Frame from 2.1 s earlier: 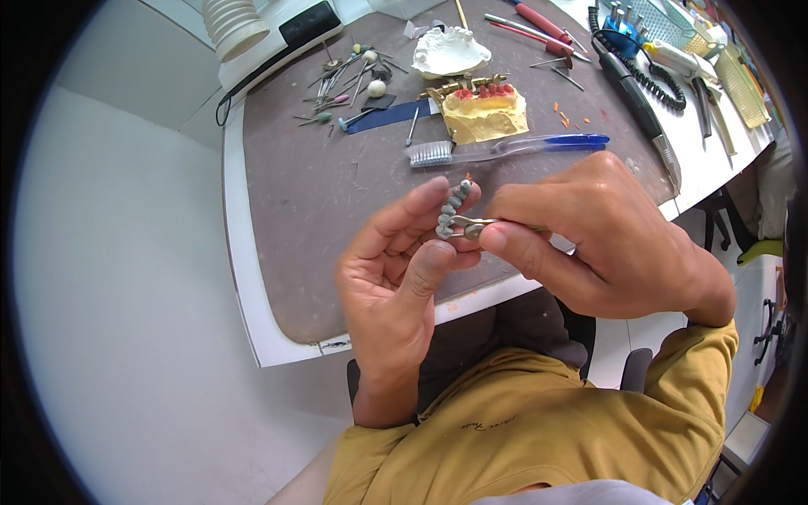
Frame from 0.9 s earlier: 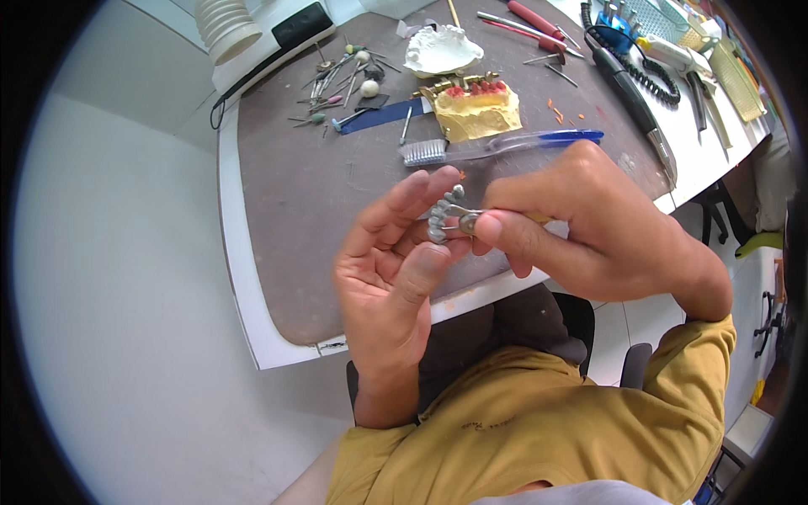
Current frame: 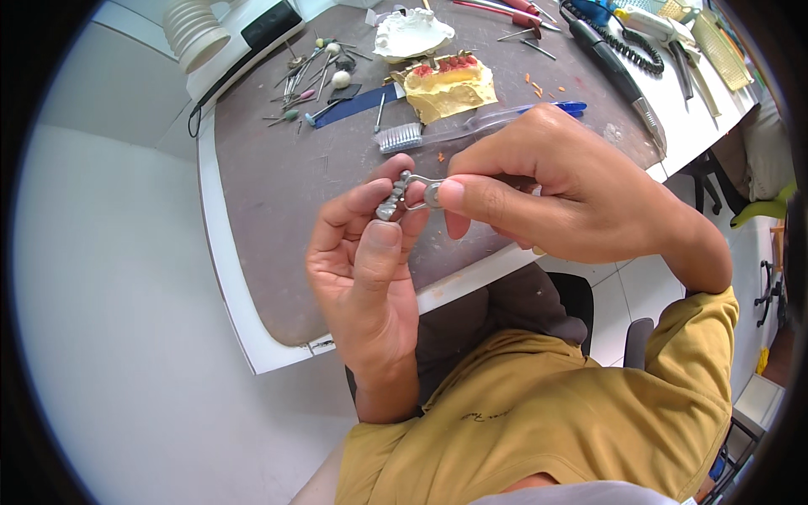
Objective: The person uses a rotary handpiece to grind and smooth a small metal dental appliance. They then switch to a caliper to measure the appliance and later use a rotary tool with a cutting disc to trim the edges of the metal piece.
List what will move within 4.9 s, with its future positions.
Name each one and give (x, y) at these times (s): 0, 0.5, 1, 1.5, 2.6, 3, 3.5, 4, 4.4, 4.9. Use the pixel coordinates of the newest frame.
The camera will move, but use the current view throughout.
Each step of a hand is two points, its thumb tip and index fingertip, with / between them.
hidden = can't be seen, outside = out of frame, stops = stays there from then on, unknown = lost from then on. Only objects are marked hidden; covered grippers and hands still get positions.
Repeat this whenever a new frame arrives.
small metal dental bridge: (394, 196) (404, 204) (407, 197) (394, 208) (310, 208) stops
steel dental caliper: (486, 192) (495, 187) (496, 186) (492, 165) (524, 166) stops
black and silver rotary handpiece: (619, 76) (619, 76) (619, 76) (619, 76) (719, 156) (694, 185) (652, 176) (620, 226) (605, 229) (590, 241)
red-brown cutting disc on mandrel: (534, 32) (534, 32) (534, 32) (534, 32) (534, 32) (534, 32) (534, 32) (534, 32) (544, 37) (557, 45)
thin metal bur: (665, 169) (665, 169) (665, 169) hidden hidden (737, 91) (626, 69) (534, 74) stops
left hand: (387, 229)/(371, 178) (408, 236)/(377, 185) (406, 229)/(383, 184) (409, 238)/(368, 194) (655, 219)/(656, 117) (672, 249)/(667, 186) (668, 266)/(644, 206) (631, 299)/(616, 241) (619, 306)/(603, 244) (603, 312)/(589, 253)
right hand: (449, 196)/(479, 218) (459, 195)/(484, 209) (452, 190)/(481, 215) (511, 174)/(514, 146) (724, 205)/(697, 132) (702, 254)/(681, 164) (610, 49)/(603, 89) (544, 33)/(529, 23) (559, 45)/(546, 37) (578, 48)/(565, 35)

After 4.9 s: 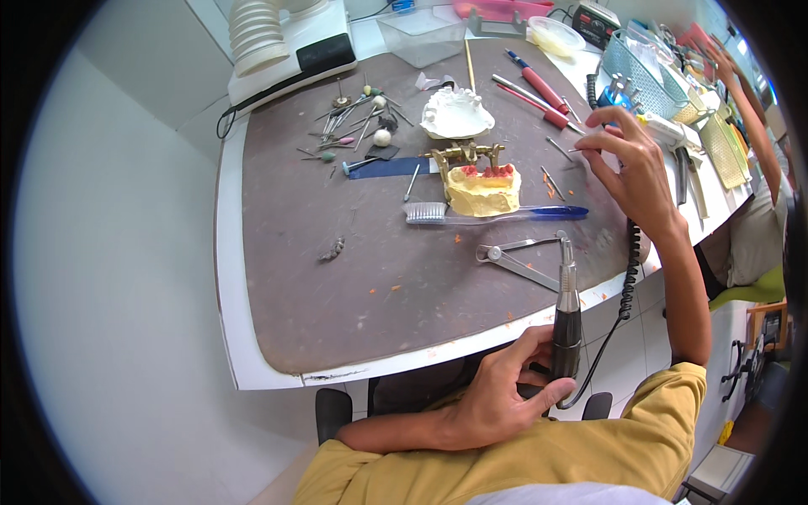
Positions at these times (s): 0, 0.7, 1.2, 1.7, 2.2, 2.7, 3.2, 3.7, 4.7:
black and silver rotary handpiece: (567, 323) (562, 321) (563, 321) (562, 322) (562, 319) (561, 317) (561, 316) (580, 307) (609, 193)
red-brown cutting disc on mandrel: (579, 150) (591, 174) (587, 184) (596, 174) (591, 205) (586, 215) (554, 214) (575, 209) (557, 96)
left hand: (569, 383)/(565, 333) (560, 384)/(554, 333) (561, 385)/(555, 332) (559, 384)/(553, 332) (560, 384)/(555, 331) (559, 384)/(554, 332) (558, 384)/(555, 331) (577, 381)/(574, 325) (322, 259)/(322, 224)
right hand: (596, 153)/(588, 140) (591, 201)/(583, 146) (586, 211)/(571, 179) (593, 201)/(578, 170) (606, 194)/(574, 195) (596, 208)/(571, 191) (598, 199)/(571, 188) (572, 329)/(596, 306) (545, 214)/(569, 136)

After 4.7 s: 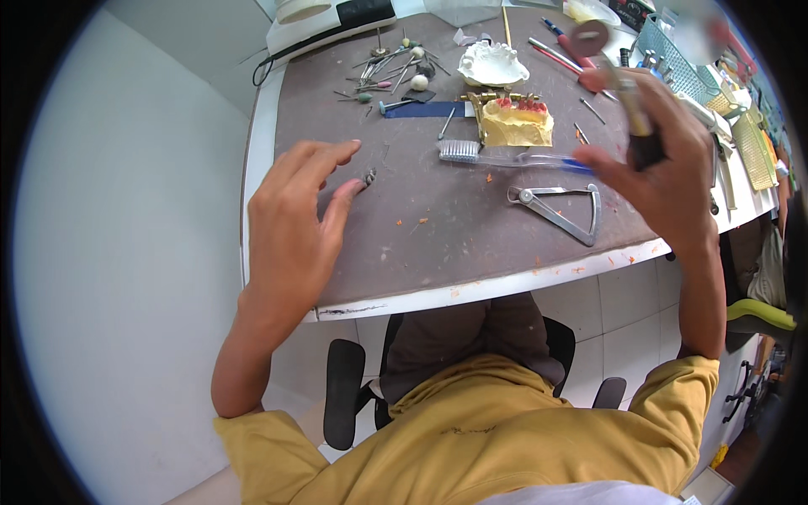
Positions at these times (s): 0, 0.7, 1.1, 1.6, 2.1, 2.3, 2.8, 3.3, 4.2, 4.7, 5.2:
small metal dental bridge: (369, 178) (428, 162) (453, 125) (399, 94) (388, 104) (392, 103) (391, 104) (436, 95) (462, 92) (478, 109) (496, 110)
black and silver rotary handpiece: (641, 133) (519, 113) (524, 60) (542, 181) (528, 195) (528, 193) (535, 139) (534, 112) (574, 88) (598, 105) hidden
red-brown cutting disc on mandrel: (588, 38) (441, 82) (462, 27) (469, 192) (466, 203) (467, 196) (482, 126) (478, 100) (533, 73) (569, 103) (567, 119)
articulator with white and yellow dental casts: (504, 98) (504, 98) (504, 98) (504, 98) (504, 98) (504, 98) (527, 45) (522, 42) stops
left hand: (353, 189)/(356, 152) (422, 155)/(436, 140) (451, 121)/(456, 103) (401, 101)/(393, 69) (389, 104)/(390, 82) (391, 105)/(392, 83) (392, 104)/(391, 79) (432, 90)/(429, 72) (453, 93)/(445, 78) (465, 96)/(475, 88) (477, 108)/(486, 99)
right hand: (580, 157)/(602, 84) (528, 139)/(542, 100) (530, 92)/(542, 58) (547, 202)/(551, 164) (545, 217)/(545, 179) (548, 215)/(545, 175) (564, 156)/(561, 131) (553, 129)/(558, 105) (532, 106)/(554, 80) (522, 117)/(527, 75) (524, 123)/(526, 100)

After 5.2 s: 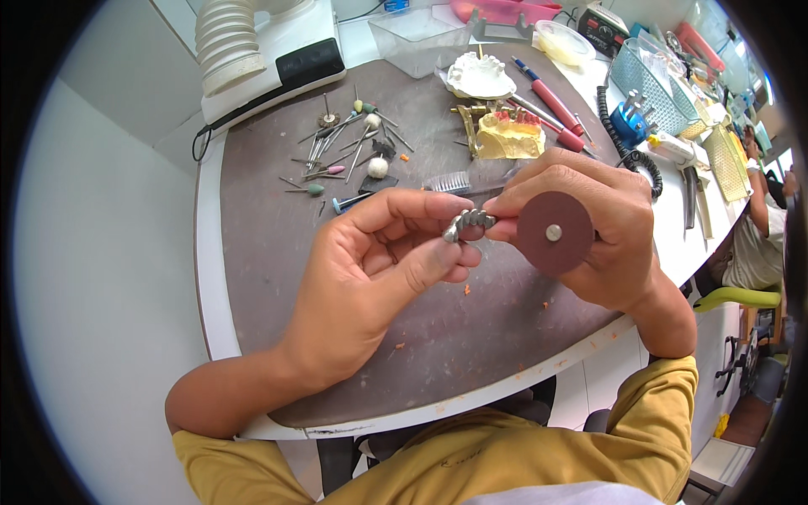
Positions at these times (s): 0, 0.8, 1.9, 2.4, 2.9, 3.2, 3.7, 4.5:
small metal dental bridge: (470, 222) (448, 230) (449, 259) (450, 265) stops
red-brown cutting disc on mandrel: (554, 232) (565, 230) (484, 244) (483, 251) stops
left hand: (449, 238)/(458, 213) (446, 247)/(430, 224) (431, 269)/(436, 248) (434, 271)/(437, 250) (435, 274)/(436, 249) (441, 275)/(429, 248) (433, 276)/(434, 250) (440, 280)/(428, 250)
right hand: (502, 236)/(506, 210) (492, 263)/(518, 222) (472, 276)/(540, 238) stops

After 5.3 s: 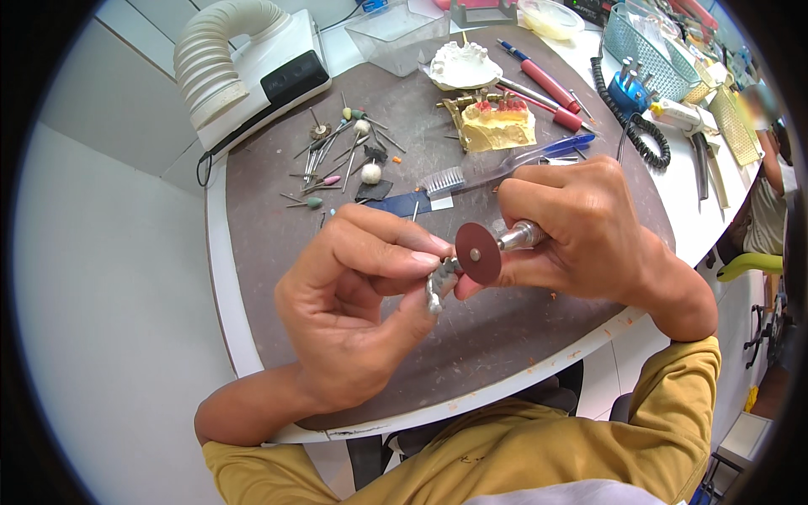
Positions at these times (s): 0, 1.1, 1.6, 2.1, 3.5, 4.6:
left hand: (446, 289)/(413, 262) (437, 286)/(423, 264) (438, 284)/(426, 261) (429, 277)/(423, 253) stops

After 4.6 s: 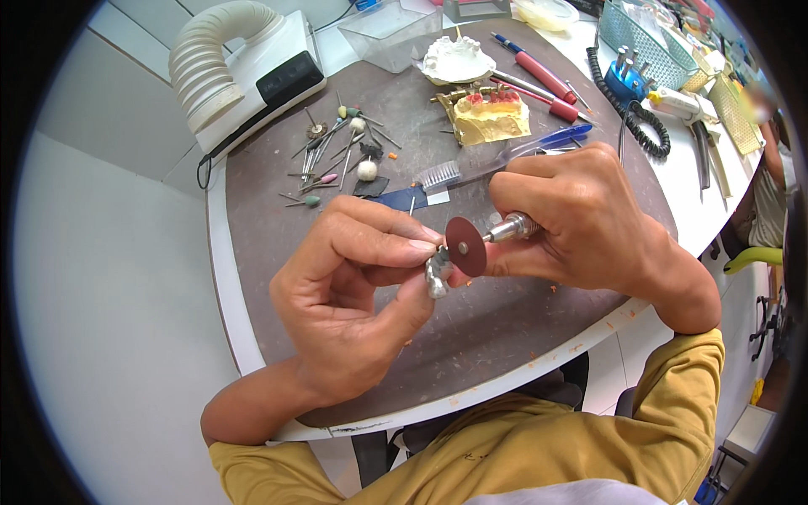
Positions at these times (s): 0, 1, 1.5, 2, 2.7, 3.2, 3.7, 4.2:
small metal dental bridge: (436, 269) (436, 268) (433, 260) (425, 254) (412, 245) (414, 251) (417, 254) (411, 232)
red-brown cutting disc on mandrel: (465, 247) (465, 245) (476, 233) (472, 245) (469, 234) (471, 238) (468, 244) (471, 225)

